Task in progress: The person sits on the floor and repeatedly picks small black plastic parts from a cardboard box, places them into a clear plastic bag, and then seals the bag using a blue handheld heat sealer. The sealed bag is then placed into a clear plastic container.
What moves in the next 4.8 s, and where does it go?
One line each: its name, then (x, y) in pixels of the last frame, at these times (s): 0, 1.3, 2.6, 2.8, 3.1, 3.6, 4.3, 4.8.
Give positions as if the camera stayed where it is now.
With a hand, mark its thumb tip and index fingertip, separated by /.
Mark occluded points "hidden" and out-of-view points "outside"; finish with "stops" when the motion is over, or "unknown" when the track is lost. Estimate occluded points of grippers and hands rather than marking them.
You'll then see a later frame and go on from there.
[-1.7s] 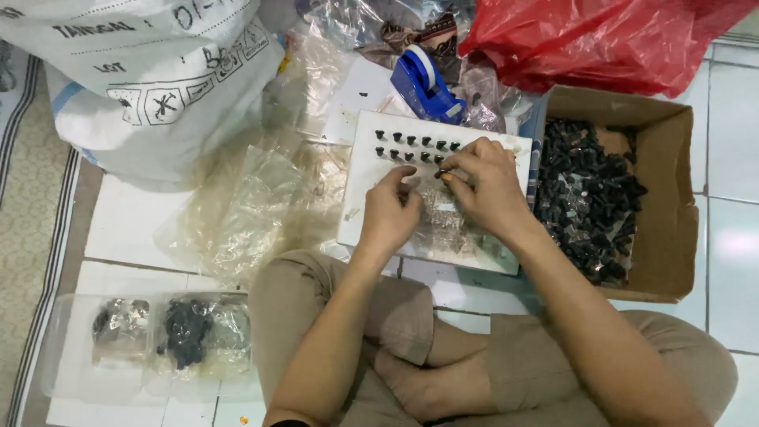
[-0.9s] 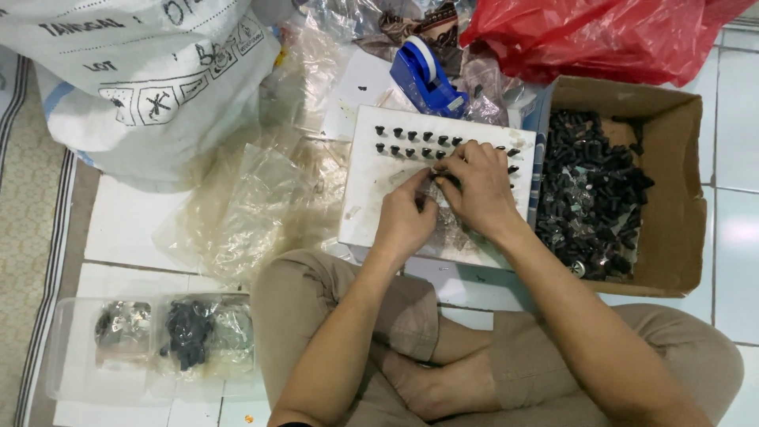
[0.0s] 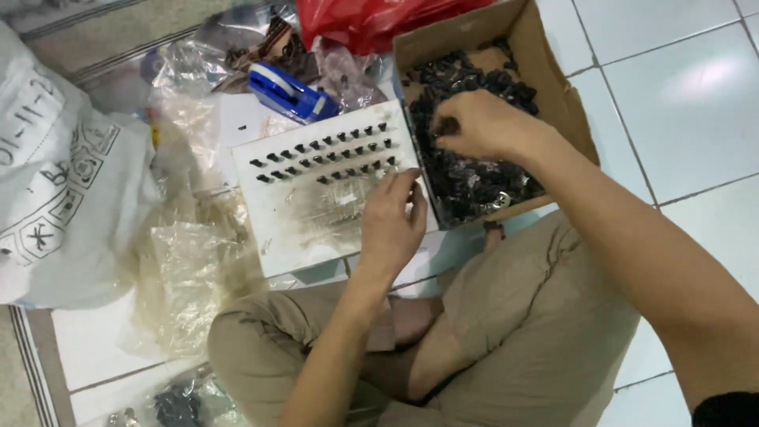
small black plastic part: hidden hidden (393, 184) (345, 214) (326, 198) (316, 196) (317, 201) (301, 194)
left hand: (414, 188)/(421, 171) (481, 139)/(477, 141) (388, 190)/(391, 186) (339, 219)/(344, 213) (305, 218)/(305, 202) (301, 202)/(307, 195) (308, 202)/(309, 195) (291, 199)/(291, 185)
right hand: (438, 141)/(440, 133) (493, 130)/(494, 138) (398, 193)/(388, 177) (355, 219)/(346, 214) (329, 199)/(323, 193) (324, 192)/(319, 184) (317, 205)/(316, 203) (306, 196)/(297, 178)

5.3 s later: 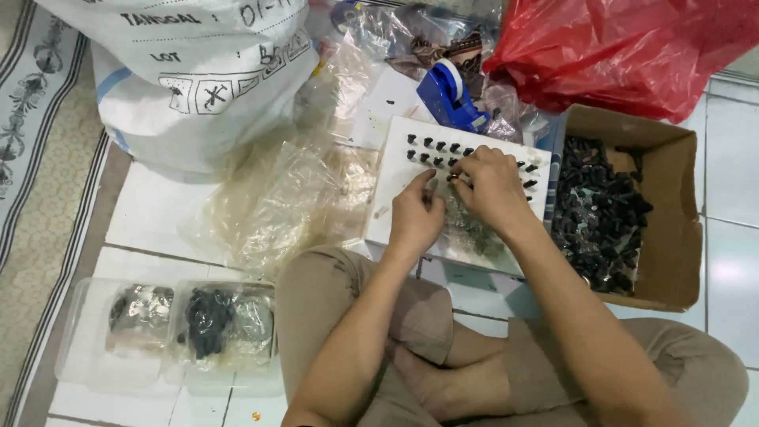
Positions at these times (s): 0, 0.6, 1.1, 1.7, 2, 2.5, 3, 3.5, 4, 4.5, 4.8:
left hand: (436, 196)/(434, 172) (449, 199)/(446, 176) (455, 203)/(450, 177) (580, 246)/(596, 237) (616, 246)/(622, 239) (603, 229)/(595, 224) (582, 214)/(577, 208) (589, 216)/(580, 211) (590, 219)/(583, 215) (595, 220)/(587, 221) (608, 214)/(599, 211)
right hand: (460, 183)/(456, 174) (454, 184)/(452, 175) (456, 190)/(460, 174) (613, 215)/(609, 210) (610, 245)/(608, 244) (608, 235)/(602, 240) (616, 226)/(608, 226) (610, 211)/(605, 212) (592, 216)/(592, 213) (609, 208)/(611, 202) (599, 218)/(597, 213)

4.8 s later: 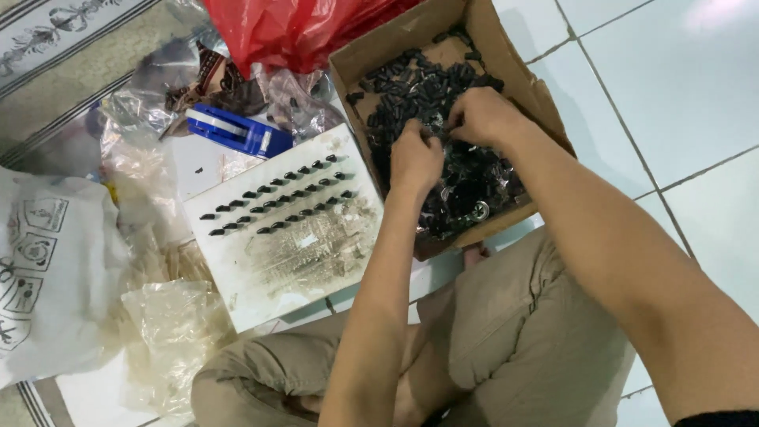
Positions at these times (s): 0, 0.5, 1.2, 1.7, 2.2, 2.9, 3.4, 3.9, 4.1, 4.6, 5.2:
small black plastic part: hidden hidden hidden hidden hidden hidden hidden (464, 108) (437, 111) (282, 242) (277, 245)
left hand: (432, 140)/(432, 137) (422, 140)/(429, 138) (477, 195)/(469, 172) (444, 185)/(472, 177) (418, 168)/(422, 160) (421, 160)/(426, 158) (418, 157)/(426, 159) (423, 155)/(422, 137) (375, 195)/(370, 194) (257, 272)/(261, 258) (263, 265)/(262, 250)
right hand: (451, 131)/(449, 126) (450, 129)/(449, 127) (508, 192)/(498, 189) (502, 179)/(488, 182) (465, 142)/(455, 139) (458, 161)/(462, 165) (460, 167)/(465, 172) (466, 114)/(460, 108) (439, 124)/(432, 108) (276, 255)/(265, 246) (261, 260)/(255, 253)

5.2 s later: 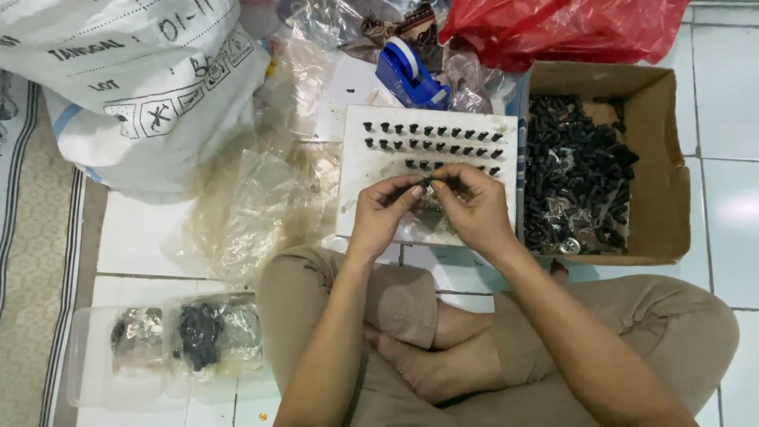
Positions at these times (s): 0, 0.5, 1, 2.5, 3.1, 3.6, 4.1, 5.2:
small black plastic part: (428, 181) (430, 195) (419, 182) (401, 163) stops
left hand: (422, 189)/(420, 178) (432, 199)/(432, 190) (418, 191)/(416, 175) (398, 197)/(386, 167) (461, 205)/(464, 188) (573, 178)/(579, 174) (578, 200)/(580, 190) (566, 173)/(563, 169)
right hand: (435, 182)/(434, 174) (438, 199)/(431, 192) (428, 188)/(422, 176) (407, 171)/(401, 153) (604, 154)/(617, 126) (601, 189)/(597, 178) (617, 167)/(611, 159) (574, 165)/(573, 166)

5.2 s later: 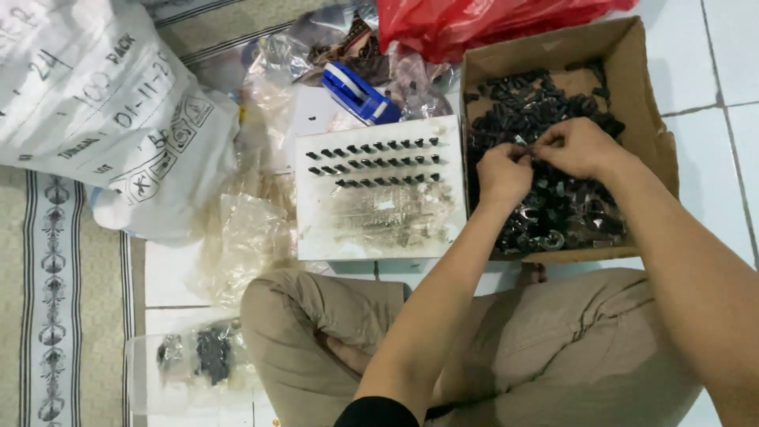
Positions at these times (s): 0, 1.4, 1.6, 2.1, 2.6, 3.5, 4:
small black plastic part: (530, 148) (356, 209) (353, 208) (358, 211) (354, 212) (327, 176) (332, 176)
left hand: (527, 158)/(526, 154) (345, 217)/(350, 208) (344, 217)/(348, 206) (346, 215)/(346, 205) (342, 215)/(343, 204) (313, 220)/(305, 191) (321, 222)/(310, 189)
right hand: (533, 149)/(540, 148) (356, 211)/(357, 207) (353, 207)/(354, 206) (364, 212)/(360, 214) (359, 211)/(357, 213) (330, 178)/(327, 174) (335, 178)/(332, 173)

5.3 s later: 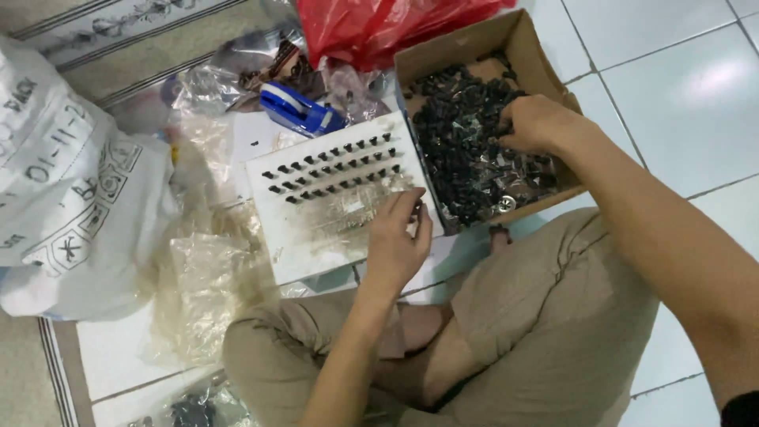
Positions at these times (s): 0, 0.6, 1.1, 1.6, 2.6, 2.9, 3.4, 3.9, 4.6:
small black plastic part: hidden hidden hidden hidden hidden hidden (403, 170) (330, 205) (338, 210)
left hand: (420, 207)/(427, 191) (483, 132)/(481, 122) (489, 131)/(490, 120) (490, 123)/(493, 118) (493, 147)/(492, 140) (477, 124)/(481, 117) (351, 223)/(356, 210) (321, 217)/(325, 206) (333, 212)/(334, 203)
right hand: (501, 141)/(506, 128) (519, 119)/(516, 122) (515, 112)/(511, 115) (501, 120)/(498, 117) (504, 123)/(513, 126) (505, 109)/(521, 124) (414, 170)/(406, 170) (336, 204)/(333, 206) (344, 209)/(340, 209)

